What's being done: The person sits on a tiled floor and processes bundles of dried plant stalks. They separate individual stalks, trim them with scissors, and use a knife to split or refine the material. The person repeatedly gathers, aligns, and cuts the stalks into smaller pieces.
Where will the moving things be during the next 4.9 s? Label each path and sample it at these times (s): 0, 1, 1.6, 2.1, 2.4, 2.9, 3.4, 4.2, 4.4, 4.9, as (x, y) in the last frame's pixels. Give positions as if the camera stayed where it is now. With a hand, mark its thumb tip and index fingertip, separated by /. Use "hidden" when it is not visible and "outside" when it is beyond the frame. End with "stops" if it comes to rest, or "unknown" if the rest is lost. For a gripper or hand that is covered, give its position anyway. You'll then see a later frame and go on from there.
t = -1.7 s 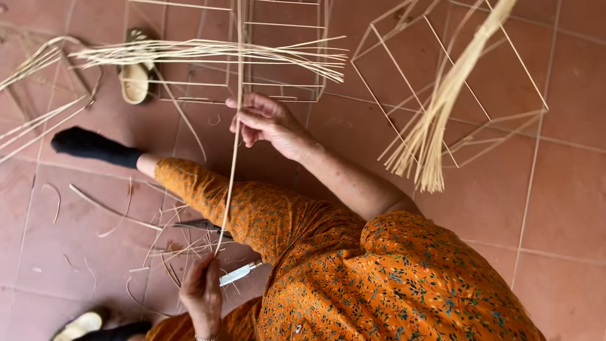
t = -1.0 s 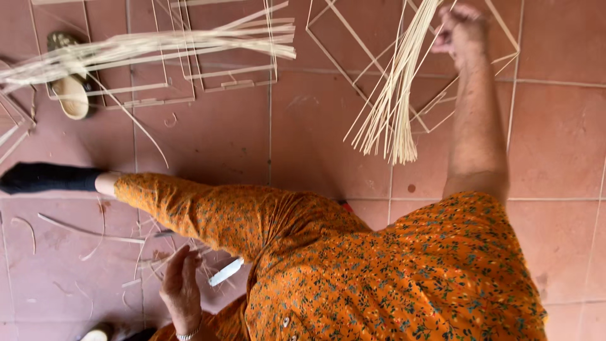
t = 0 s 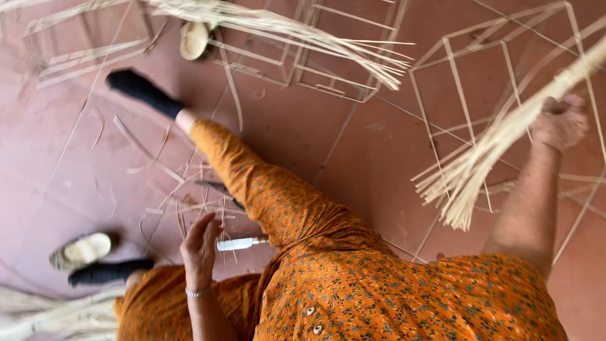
bunch of thin stalk offcuts: hidden hidden hidden (213, 263) (215, 261) (174, 272) (166, 287) (181, 267) (180, 278) (186, 282)
thin curved stalk strip: (233, 90) (233, 90) (233, 90) (274, 99) (273, 110) (272, 130) (154, 240) hidden hidden hidden
left hand: (212, 225)/(212, 215) (230, 274)/(229, 266) (221, 272)/(211, 268) (217, 284)/(216, 287) (225, 281)/(219, 285) (199, 277)/(205, 278) (177, 294)/(183, 289) (204, 278)/(205, 277) (197, 279)/(200, 276) (196, 279)/(197, 274)
right hand: (549, 98)/(560, 95) (202, 221)/(201, 220) (201, 197)/(199, 196) (281, 128)/(289, 123) (290, 149)/(292, 146) (313, 183)/(310, 185) (174, 251)/(175, 250) (203, 270)/(204, 268) (218, 225)/(215, 225) (231, 173)/(229, 179)

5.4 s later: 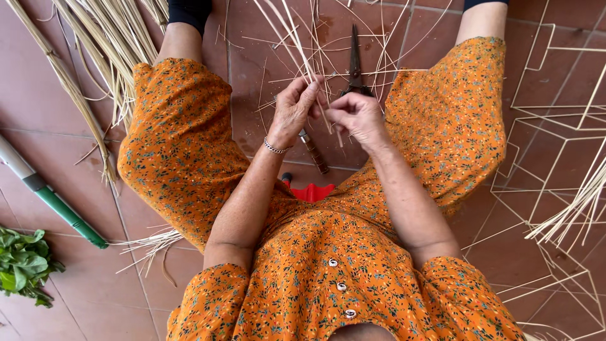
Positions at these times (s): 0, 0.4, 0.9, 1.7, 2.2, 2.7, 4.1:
black scissors: (355, 76) (355, 76) (355, 76) (355, 76) (355, 76) (345, 90) (386, 70)
bunch of thin stalk offcuts: (303, 62) (295, 68) (283, 64) (316, 73) (294, 70) (271, 70) (282, 68)
left hand: (313, 85)/(322, 80) (311, 89)/(314, 95) (300, 84)/(307, 86) (318, 97)/(329, 97) (312, 90)/(314, 90) (291, 83)/(297, 80) (304, 85)/(307, 85)
right hand: (329, 110)/(331, 106) (336, 99)/(337, 101) (389, 61)/(388, 64) (332, 121)/(332, 113) (371, 104)/(343, 103) (347, 110)/(356, 103) (372, 85)/(388, 75)

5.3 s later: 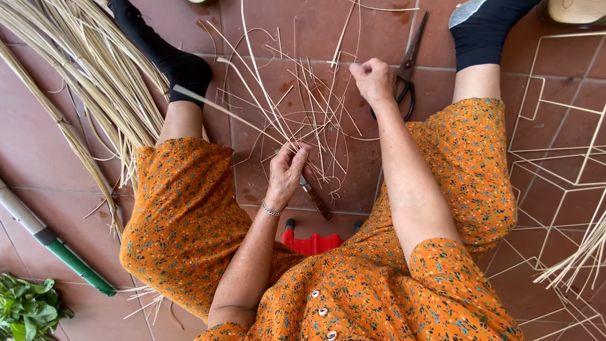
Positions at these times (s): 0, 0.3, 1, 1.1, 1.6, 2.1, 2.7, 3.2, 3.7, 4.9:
bunch of thin stalk offcuts: (275, 118) (273, 122) (325, 141) (328, 148) (280, 135) (289, 129) (305, 133) (298, 139) (297, 135) (311, 133)
left hand: (304, 150)/(309, 148) (297, 146)/(303, 142) (328, 171)/(333, 168) (330, 173)/(334, 171) (296, 154)/(303, 152) (306, 154)/(308, 151) (320, 161)/(319, 165) (312, 163)/(316, 161) (312, 161)/(315, 161) (319, 166)/(320, 166)
right hand: (356, 69)/(361, 71) (367, 63)/(370, 65) (350, 134)/(354, 136) (337, 139)/(341, 140) (371, 149)/(376, 133) (354, 167)/(354, 155) (338, 169)/(338, 167) (350, 136)/(351, 138) (346, 133)/(350, 140) (326, 152)/(327, 151)

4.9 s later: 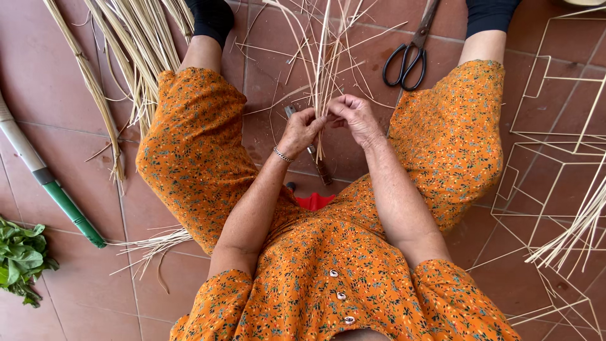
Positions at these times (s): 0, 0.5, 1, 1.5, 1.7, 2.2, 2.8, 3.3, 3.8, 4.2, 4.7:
bunch of thin stalk offcuts: (320, 83) (287, 74) (281, 74) (280, 72) (281, 73) (304, 75) (309, 71) (306, 61) (307, 57) (252, 77) (289, 87)
left hand: (324, 117)/(325, 118) (303, 95)/(307, 98) (298, 94)/(302, 95) (297, 95)/(301, 96) (299, 94)/(303, 94) (315, 102)/(316, 104) (322, 104)/(323, 109) (323, 104)/(326, 92) (295, 93)/(296, 97) (266, 89)/(275, 89) (309, 106)/(314, 107)
right hand: (333, 104)/(333, 105) (325, 76)/(331, 87) (337, 91)/(341, 92) (311, 85)/(319, 90) (316, 89)/(321, 92) (336, 98)/(339, 101) (354, 114)/(355, 106) (379, 123)/(377, 124) (408, 113)/(406, 109) (345, 120)/(344, 103) (343, 101)/(323, 104)

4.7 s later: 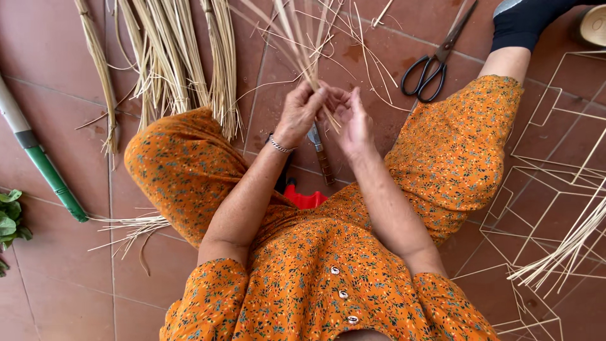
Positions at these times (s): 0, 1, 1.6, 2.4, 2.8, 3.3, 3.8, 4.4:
bunch of thin stalk offcuts: (306, 68) (288, 62) (323, 72) (324, 73) (325, 80) (315, 82) (255, 78) (252, 79)
left hand: (325, 88)/(330, 90) (309, 86)/(314, 84) (335, 101)/(341, 100) (340, 104)/(345, 105) (346, 109)/(348, 106) (336, 110)/(335, 108) (276, 91)/(288, 94) (284, 100)/(290, 98)
right hand: (358, 91)/(337, 92) (382, 77)/(386, 74) (379, 95)/(380, 92) (365, 115)/(361, 114) (389, 101)/(357, 96) (334, 127)/(328, 134) (326, 109)/(321, 110) (348, 38)/(344, 30)

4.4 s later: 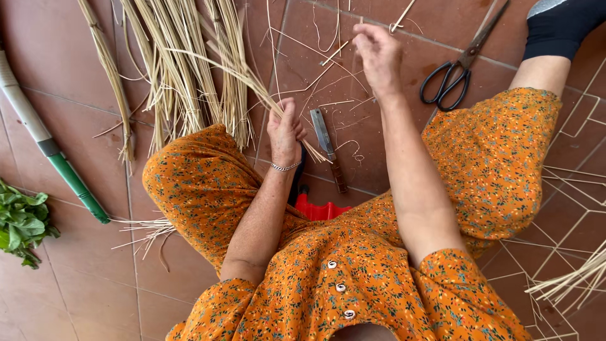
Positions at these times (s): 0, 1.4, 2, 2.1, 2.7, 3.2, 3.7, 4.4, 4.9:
bunch of thin stalk offcuts: (254, 83) (233, 93) (314, 85) (313, 83) (131, 135) (192, 105) (253, 89) (265, 71) (278, 73)
left hand: (289, 105)/(294, 103) (262, 99)/(271, 101) (287, 107)/(293, 96) (294, 111)/(297, 106) (158, 124)/(175, 113) (221, 109)/(234, 107) (279, 100)/(287, 100) (292, 93)/(301, 94) (304, 92)/(318, 88)
right hand: (358, 39)/(354, 30) (354, 82)/(357, 81) (368, 121)/(363, 115) (371, 108)/(364, 104) (304, 110)/(290, 96) (345, 88)/(348, 75) (384, 51)/(387, 51) (369, 33)/(372, 32) (342, 122)/(342, 117)

